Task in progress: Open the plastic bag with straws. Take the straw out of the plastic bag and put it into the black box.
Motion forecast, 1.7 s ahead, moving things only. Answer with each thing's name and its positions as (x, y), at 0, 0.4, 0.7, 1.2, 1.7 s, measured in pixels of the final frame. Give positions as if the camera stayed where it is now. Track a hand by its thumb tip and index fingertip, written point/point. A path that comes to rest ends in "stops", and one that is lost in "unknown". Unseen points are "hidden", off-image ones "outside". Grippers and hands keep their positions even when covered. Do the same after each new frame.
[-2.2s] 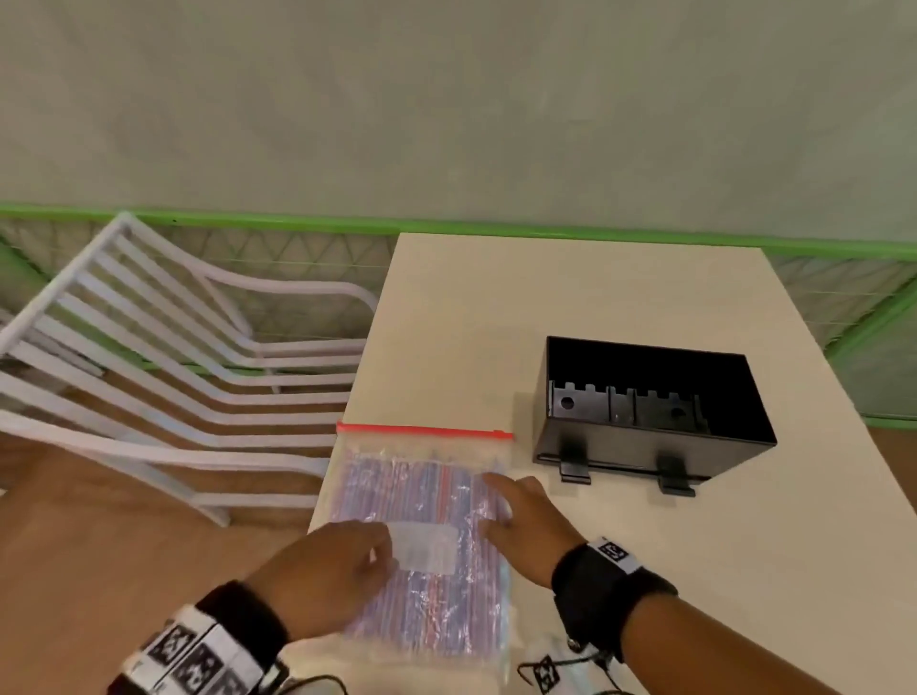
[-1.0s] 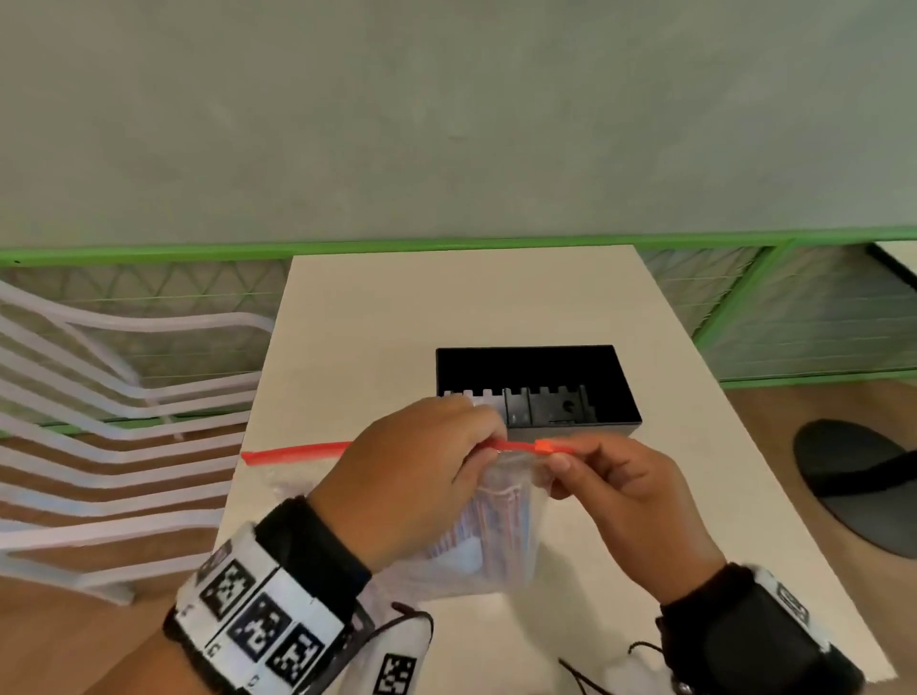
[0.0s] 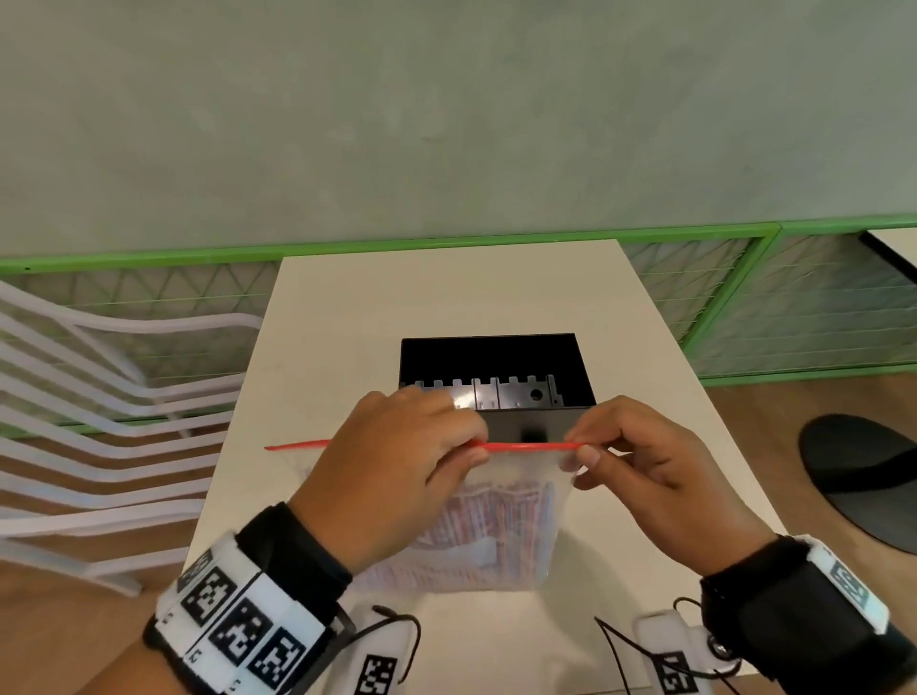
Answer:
clear plastic bag with red zipper: (451, 516) (449, 517) (448, 511) (452, 496) (444, 428)
bundle of striped straws: (466, 535) (444, 531) (442, 527) (450, 516) (443, 449)
left hand: (484, 442)/(477, 455) (349, 461)/(353, 469) (321, 466)/(332, 462) (400, 507)/(402, 466) (402, 400)/(417, 364)
right hand: (583, 452)/(579, 459) (606, 449)/(595, 456) (561, 465)/(569, 436) (492, 487)/(475, 474) (408, 452)/(423, 388)

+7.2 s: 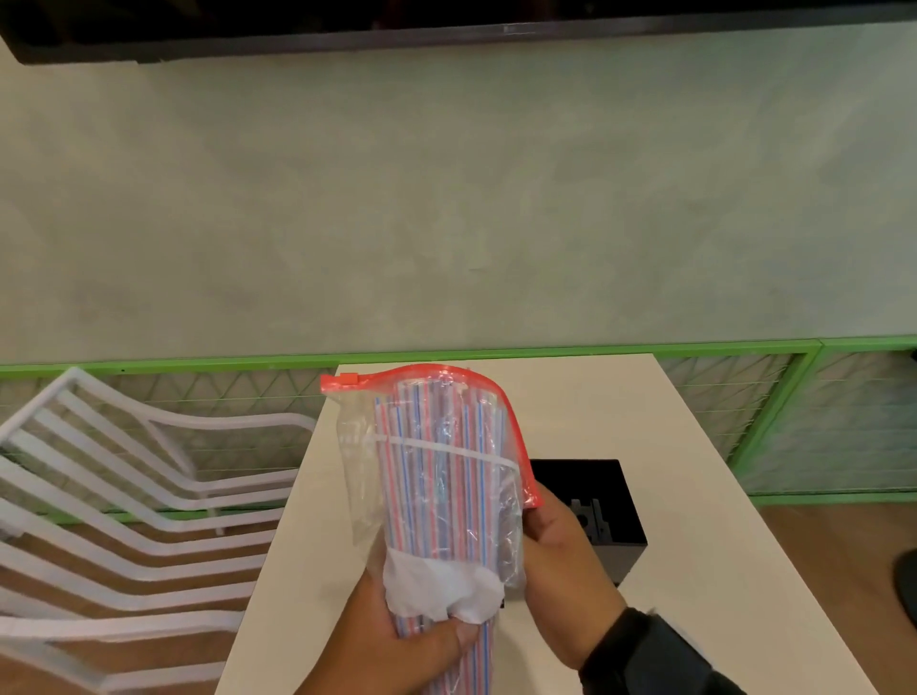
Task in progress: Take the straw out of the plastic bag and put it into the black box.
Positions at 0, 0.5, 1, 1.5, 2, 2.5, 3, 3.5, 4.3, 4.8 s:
clear plastic bag with red zipper: (437, 523) (440, 518) (444, 501) (453, 508) (466, 520) (461, 514) (477, 515) (495, 493) (506, 468) (527, 468)
bundle of striped straws: (441, 530) (443, 530) (448, 508) (464, 511) (475, 514) (479, 510) (492, 518) (510, 503) (519, 487) (541, 491)
left hand: (476, 662)/(426, 522) (484, 637)/(442, 519) (482, 628)/(439, 519) (483, 604)/(461, 481) (454, 546)/(494, 515) (471, 534)/(463, 458) (476, 512)/(512, 490) (492, 471)/(516, 471) (482, 443)/(491, 424) (501, 442)/(510, 427)
right hand: (471, 509)/(460, 477) (465, 509)/(467, 490) (429, 524)/(462, 536) (432, 540)/(482, 458) (459, 480)/(469, 464) (468, 478)/(443, 481) (462, 485)/(439, 489) (517, 464)/(464, 468) (523, 478)/(490, 491) (513, 498)/(513, 491)

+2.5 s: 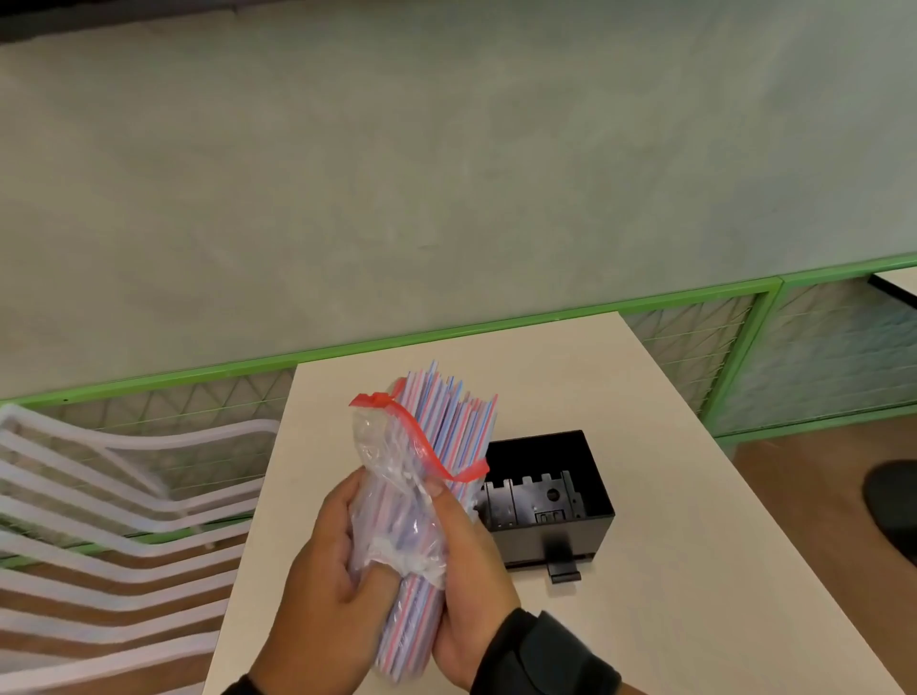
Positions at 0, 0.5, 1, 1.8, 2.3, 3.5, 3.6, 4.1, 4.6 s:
clear plastic bag with red zipper: (404, 523) (437, 514) (469, 481) (470, 444) (484, 446) (422, 459) (427, 464) (402, 461) (364, 460)
bundle of striped straws: (423, 516) (440, 521) (462, 499) (478, 476) (501, 477) (504, 486) (505, 487) (499, 487) (492, 489)
left hand: (411, 546)/(396, 464) (417, 520)/(454, 490) (437, 469)/(462, 465) (434, 436)/(444, 413) (453, 432)/(462, 415) (403, 464)/(348, 426) (402, 475)/(390, 451) (355, 450)/(369, 444) (323, 452)/(343, 452)
right hand: (406, 484)/(392, 484) (403, 490)/(390, 492) (467, 456)/(416, 466) (479, 468)/(447, 485) (472, 488)/(475, 479) (460, 526)/(475, 494) (458, 525)/(470, 491) (467, 531)/(492, 498) (484, 532)/(501, 509)

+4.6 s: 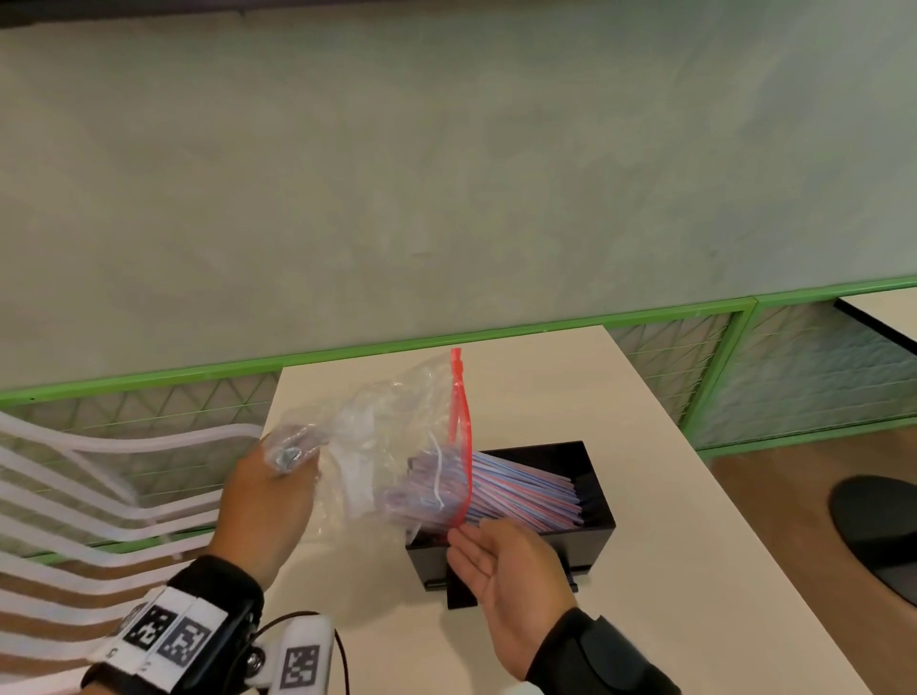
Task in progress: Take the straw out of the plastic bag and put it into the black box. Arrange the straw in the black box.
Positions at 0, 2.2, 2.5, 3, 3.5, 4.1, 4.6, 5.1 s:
clear plastic bag with red zipper: (380, 451) (318, 641) (273, 599) stops
bundle of striped straws: (484, 493) (466, 500) (470, 502) (473, 505) (459, 505) (449, 499) (454, 503) (454, 505)
left hand: (319, 452)/(340, 452) (255, 614)/(156, 626) (388, 459)/(372, 425) (404, 462)/(413, 446) (397, 466)/(412, 449) (378, 464)/(401, 446) (387, 459)/(404, 441) (393, 460)/(405, 446)
right hand: (477, 536)/(492, 514) (526, 529)/(503, 463) (511, 534)/(491, 468) (488, 536)/(478, 481) (472, 533)/(445, 468) (459, 512)/(431, 462) (461, 522)/(430, 470) (453, 540)/(427, 486)

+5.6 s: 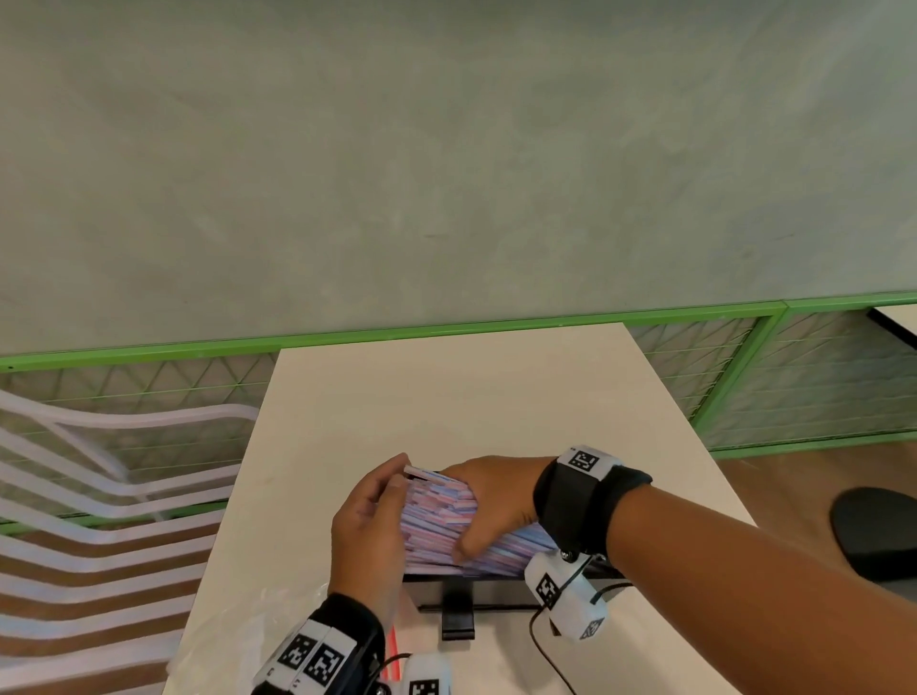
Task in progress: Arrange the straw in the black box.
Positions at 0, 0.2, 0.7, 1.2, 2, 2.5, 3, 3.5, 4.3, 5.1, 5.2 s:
left hand: (396, 483)/(410, 462) (392, 483)/(407, 459) (400, 479)/(416, 459) (395, 484)/(414, 461) (392, 486)/(413, 467) (408, 490)/(409, 462) (400, 510)/(414, 480) (397, 497)/(398, 467) (414, 502)/(403, 466) (417, 517)/(404, 476) (419, 517)/(402, 476)
right hand: (453, 557)/(430, 512) (451, 568)/(432, 514) (444, 567)/(429, 531) (437, 564)/(422, 540) (435, 559)/(422, 526) (470, 585)/(453, 545) (467, 573)/(448, 526) (450, 576)/(437, 537) (485, 583)/(463, 536) (486, 565)/(453, 501) (490, 569)/(454, 502)

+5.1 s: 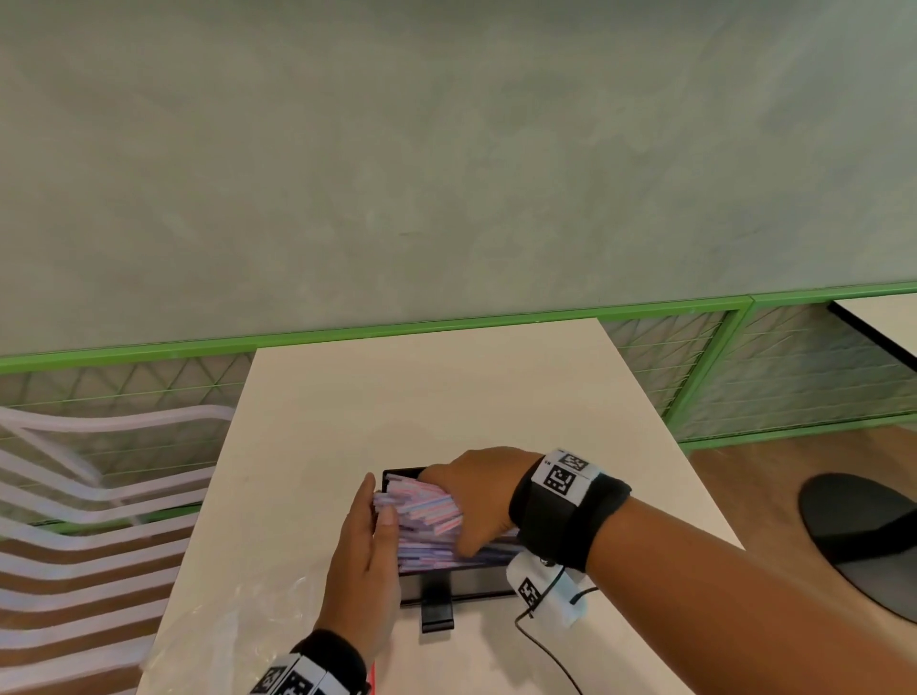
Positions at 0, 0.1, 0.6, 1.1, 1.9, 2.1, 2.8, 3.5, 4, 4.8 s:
bundle of striped straws: (451, 529) (454, 528) (453, 527) (451, 524) (458, 521) (470, 521) (485, 525) (482, 527) (486, 534) (487, 520)
left hand: (386, 509)/(376, 471) (388, 509)/(373, 470) (413, 511)/(381, 462) (404, 513)/(385, 469) (405, 498)/(379, 455) (415, 503)/(404, 462) (453, 519)/(440, 476) (442, 513)/(449, 498) (444, 550)/(469, 491) (444, 538)/(469, 490)
right hand: (455, 554)/(424, 493) (458, 558)/(425, 494) (464, 552)/(437, 497) (447, 543)/(416, 484) (435, 535)/(429, 464) (479, 532)/(462, 481) (502, 499)/(483, 471) (505, 532)/(473, 487) (508, 557)/(485, 498) (518, 532)/(480, 482)

